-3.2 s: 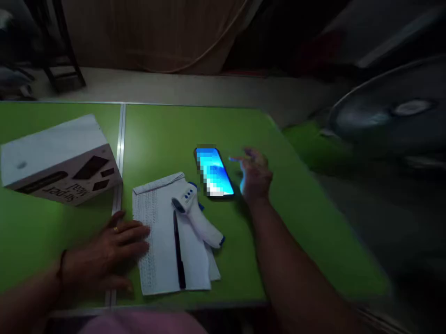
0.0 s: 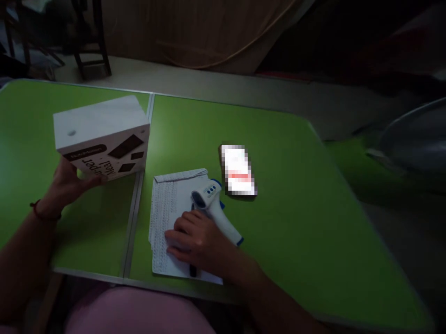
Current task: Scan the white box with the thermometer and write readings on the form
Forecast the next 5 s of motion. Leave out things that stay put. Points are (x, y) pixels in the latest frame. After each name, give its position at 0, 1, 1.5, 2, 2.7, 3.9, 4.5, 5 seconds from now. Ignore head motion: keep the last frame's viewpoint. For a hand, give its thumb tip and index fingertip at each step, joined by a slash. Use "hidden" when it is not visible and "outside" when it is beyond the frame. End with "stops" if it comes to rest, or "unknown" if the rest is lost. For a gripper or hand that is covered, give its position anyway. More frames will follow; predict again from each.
white Super Meal box: (103, 144) (153, 184) (151, 182) (149, 180) (146, 180) (147, 181) (147, 180) (99, 139)
white and blue infrared thermometer: (215, 209) (215, 209) (214, 206) (236, 198) (177, 195) (182, 198) (216, 205) (223, 213)
black pen: (193, 243) (193, 243) (193, 243) (193, 243) (193, 243) (193, 243) (193, 243) (183, 242)
left hand: (108, 173)/(98, 153) (137, 205)/(129, 183) (139, 211)/(138, 193) (137, 203)/(136, 180) (133, 203)/(135, 181) (133, 204)/(133, 179) (134, 203)/(130, 176) (108, 176)/(79, 149)
right hand: (169, 241)/(171, 241) (200, 211)/(198, 218) (206, 220)/(217, 201) (214, 210)/(217, 203) (167, 199)/(160, 204) (177, 203)/(170, 206) (205, 208)/(214, 209) (177, 218)/(176, 208)

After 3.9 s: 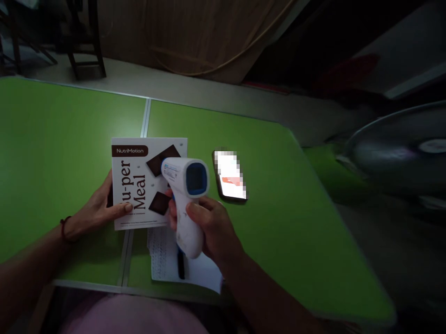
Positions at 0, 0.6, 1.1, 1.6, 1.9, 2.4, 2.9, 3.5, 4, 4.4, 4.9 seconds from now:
white Super Meal box: (149, 183) (149, 182) (100, 140) (102, 128) stops
white and blue infrared thermometer: (187, 199) (213, 206) (221, 214) stops
black pen: (180, 261) (180, 261) (187, 245) (237, 244) (233, 221) (224, 245) (223, 246) (224, 245) (224, 245) (225, 246) (228, 247)
left hand: (136, 206)/(135, 181) (137, 205)/(131, 178) (109, 178)/(79, 150) (133, 200)/(128, 174) (167, 263)/(171, 241) (166, 273)/(172, 244) stops
right hand: (181, 205)/(173, 208) (202, 209)/(210, 211) (176, 219)/(174, 210) (208, 219)/(209, 208) (193, 220)/(185, 220) (187, 229)/(185, 233) (186, 229)/(183, 234) (187, 228)/(185, 232) (187, 229)/(184, 232) (188, 228)/(186, 232) (190, 228)/(188, 232)

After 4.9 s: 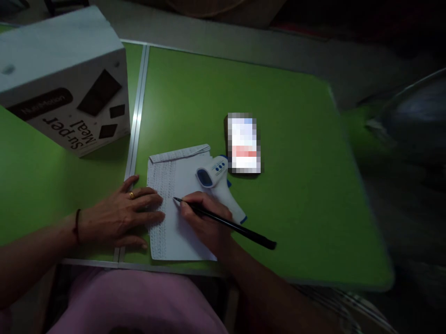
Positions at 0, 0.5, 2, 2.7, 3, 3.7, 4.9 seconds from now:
white Super Meal box: (70, 83) (70, 83) hidden (150, 170) stops
white and blue infrared thermometer: (220, 186) (220, 186) (215, 179) (232, 169) (226, 209) (176, 185) (223, 216)
black pen: (224, 223) (222, 222) (180, 218) stops
right hand: (184, 203)/(182, 207) (184, 202)/(181, 207) (202, 192)/(207, 173) (216, 182)/(225, 172) (224, 200)/(192, 186) (174, 191)/(172, 208) (215, 208)/(203, 208)

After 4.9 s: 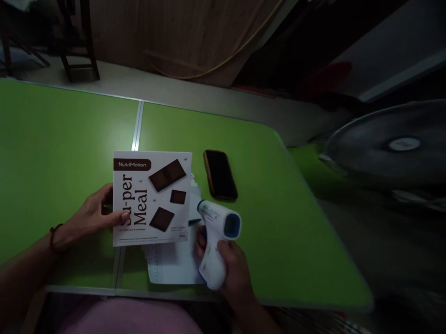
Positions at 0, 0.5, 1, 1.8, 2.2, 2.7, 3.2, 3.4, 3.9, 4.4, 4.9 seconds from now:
white Super Meal box: (152, 198) (150, 198) (127, 170) (99, 135) stops
white and blue infrared thermometer: (216, 239) (205, 204) (203, 210) stops
black pen: (194, 222) (194, 222) (168, 225) (221, 240) (211, 248) (210, 249) (212, 247) (210, 247) (214, 247) stops
left hand: (131, 214)/(125, 199) (131, 214)/(126, 198) (110, 195)/(104, 177) (146, 247)/(155, 234) (147, 264)/(158, 246) (149, 266)/(158, 245) stops
right hand: (210, 234)/(200, 235) (196, 208)/(204, 205) (189, 221)/(178, 217) (181, 228)/(180, 226) (176, 231)/(177, 238) (176, 231)/(177, 238) (179, 230)/(180, 237) stops

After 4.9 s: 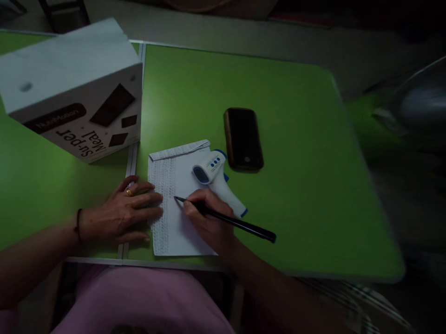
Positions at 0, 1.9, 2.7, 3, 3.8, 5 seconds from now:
white Super Meal box: (80, 94) (89, 113) (129, 148) (136, 163) (140, 169) (139, 169)
white and blue infrared thermometer: (217, 182) (217, 182) (217, 182) (217, 182) (193, 189) (170, 184)
black pen: (225, 218) (185, 208) (185, 204) (172, 217) stops
paper form pad: (182, 199) (179, 200) (180, 188) (181, 184) stops
left hand: (154, 237)/(163, 215) (96, 155)/(79, 136) (104, 168)/(110, 164) (116, 179)/(116, 168) (117, 187)/(115, 166) (118, 189)/(117, 167)
right hand: (187, 202)/(188, 209) (170, 246)/(165, 201) (164, 213)/(162, 181) (182, 203)/(177, 181) (190, 201)/(176, 197) (164, 193)/(164, 208)

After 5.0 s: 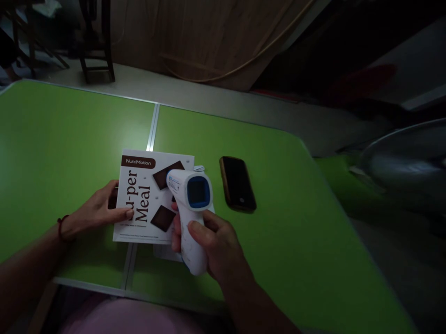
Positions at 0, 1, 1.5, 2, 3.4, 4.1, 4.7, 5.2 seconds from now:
white Super Meal box: (154, 197) (149, 190) (112, 143) (111, 137) stops
white and blue infrared thermometer: (191, 213) (203, 201) (215, 206) stops
black pen: (185, 245) (185, 245) (189, 222) (259, 201) (228, 240) (223, 234) stops
left hand: (135, 213)/(133, 192) (132, 202)/(128, 187) (110, 174)/(92, 147) (145, 219)/(156, 205) (163, 271)/(171, 246) (161, 278)/(173, 242) stops
right hand: (180, 221)/(177, 236) (194, 208)/(206, 198) (184, 221)/(182, 215) (244, 209)/(246, 191) (191, 226)/(192, 223) (192, 219)/(192, 222) stops

